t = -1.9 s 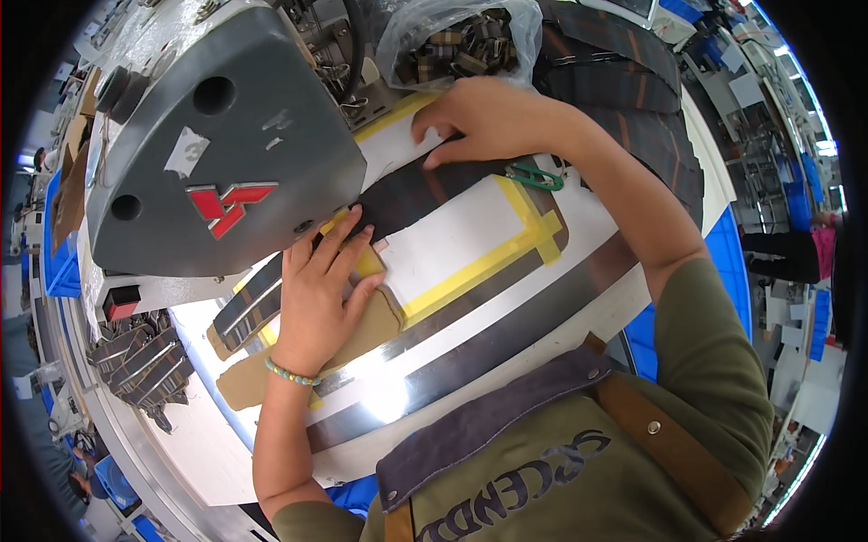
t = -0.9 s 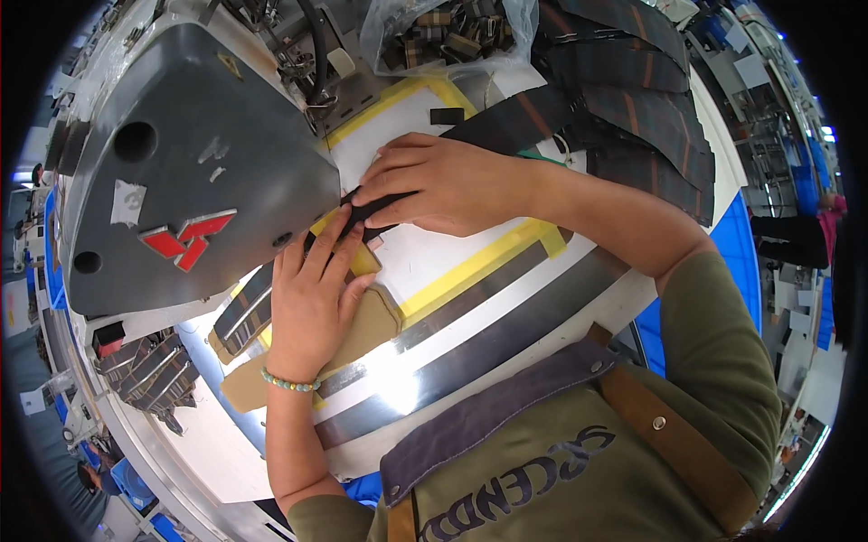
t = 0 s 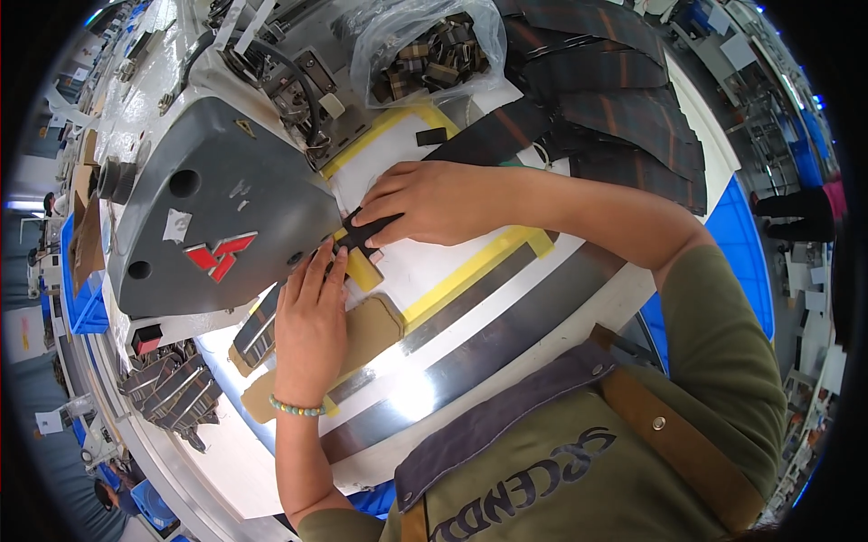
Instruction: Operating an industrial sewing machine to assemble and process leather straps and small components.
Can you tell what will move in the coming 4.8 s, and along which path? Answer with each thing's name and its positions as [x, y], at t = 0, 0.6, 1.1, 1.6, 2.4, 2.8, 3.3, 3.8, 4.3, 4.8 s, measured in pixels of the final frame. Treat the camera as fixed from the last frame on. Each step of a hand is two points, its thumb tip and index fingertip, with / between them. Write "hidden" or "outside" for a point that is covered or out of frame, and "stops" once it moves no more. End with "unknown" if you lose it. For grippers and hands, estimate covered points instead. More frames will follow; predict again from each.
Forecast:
long dark strap with red stripes: [452, 156] [456, 168] [456, 174] [463, 192] [464, 198] [465, 196] [463, 194] [460, 191] [458, 185] [453, 171]
plaid strip with zipper: [269, 318] [278, 353] [275, 353] [290, 359] [307, 353] [299, 356] [287, 358] [293, 351] [290, 346] [276, 343]
left hand: [335, 293]/[339, 251] [338, 305]/[339, 265] [328, 281]/[318, 273] [347, 295]/[341, 280] [401, 323]/[376, 294] [365, 310]/[354, 281] [357, 314]/[321, 276] [372, 321]/[348, 276] [355, 315]/[346, 275] [336, 297]/[331, 262]
right hand: [408, 235]/[376, 245] [408, 248]/[376, 255] [404, 249]/[385, 244] [413, 292]/[374, 276] [430, 279]/[397, 284] [426, 280]/[387, 273] [423, 278]/[386, 271] [422, 274]/[386, 268] [418, 272]/[383, 266] [401, 253]/[371, 246]

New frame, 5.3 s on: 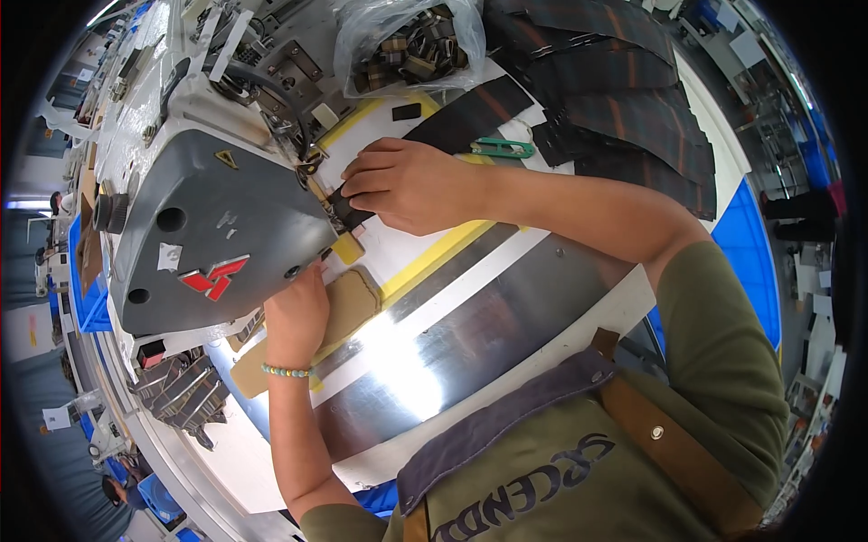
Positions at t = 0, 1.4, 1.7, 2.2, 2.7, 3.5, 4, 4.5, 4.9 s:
long dark strap with red stripes: [434, 135] [441, 151] [438, 150] [442, 147] [443, 151] [433, 160] [429, 161] stops
plaid strip with zipper: [254, 325] [276, 305] stops
left hand: [313, 269]/[312, 265] [358, 345]/[357, 312] outside outside [471, 354]/[474, 332] [373, 296]/[338, 270] [374, 294]/[338, 266] stops
right hand: [380, 209]/[356, 207] [387, 224]/[366, 226] [392, 217]/[366, 216] [393, 218]/[365, 216] [400, 226]/[371, 217] [404, 231]/[372, 219] [402, 230]/[367, 216] stops

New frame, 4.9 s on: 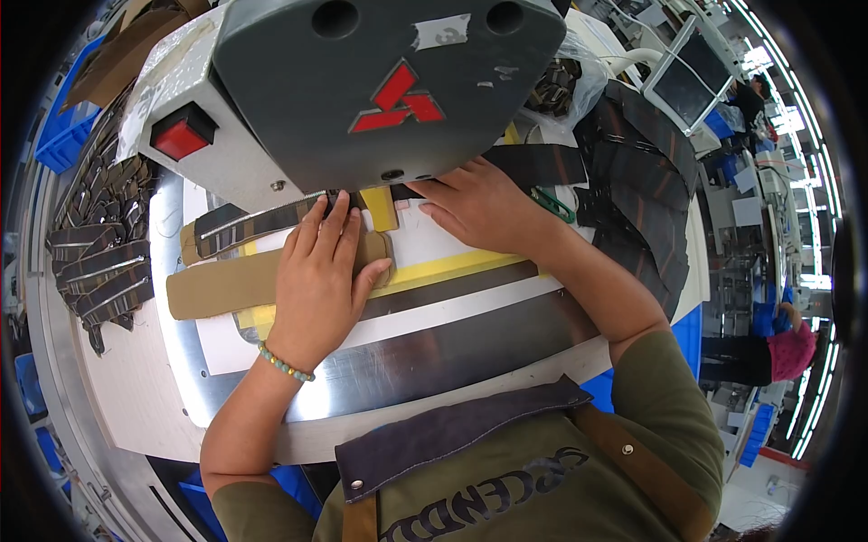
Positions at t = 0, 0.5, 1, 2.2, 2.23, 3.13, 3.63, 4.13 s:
long dark strap with red stripes: [491, 164] [492, 166] [492, 173] [490, 168] [492, 167] [491, 174] [506, 378] [476, 353]
plaid strip with zipper: [269, 222] [269, 224] [278, 220] [278, 220] [278, 220] [263, 245] [316, 264] [330, 271]
left hand: [374, 261]/[352, 213] [376, 263]/[352, 216] outside/[466, 528] [404, 344]/[422, 313] [379, 300]/[385, 254] [321, 251]/[336, 218] [373, 303]/[386, 272] [380, 301]/[395, 282]
right hand: [427, 211]/[411, 180] [428, 213]/[412, 182] [430, 218]/[415, 188] [429, 217]/[413, 186] [429, 216]/[413, 186] [413, 216]/[404, 197] [414, 333]/[417, 319] [493, 213]/[475, 189]

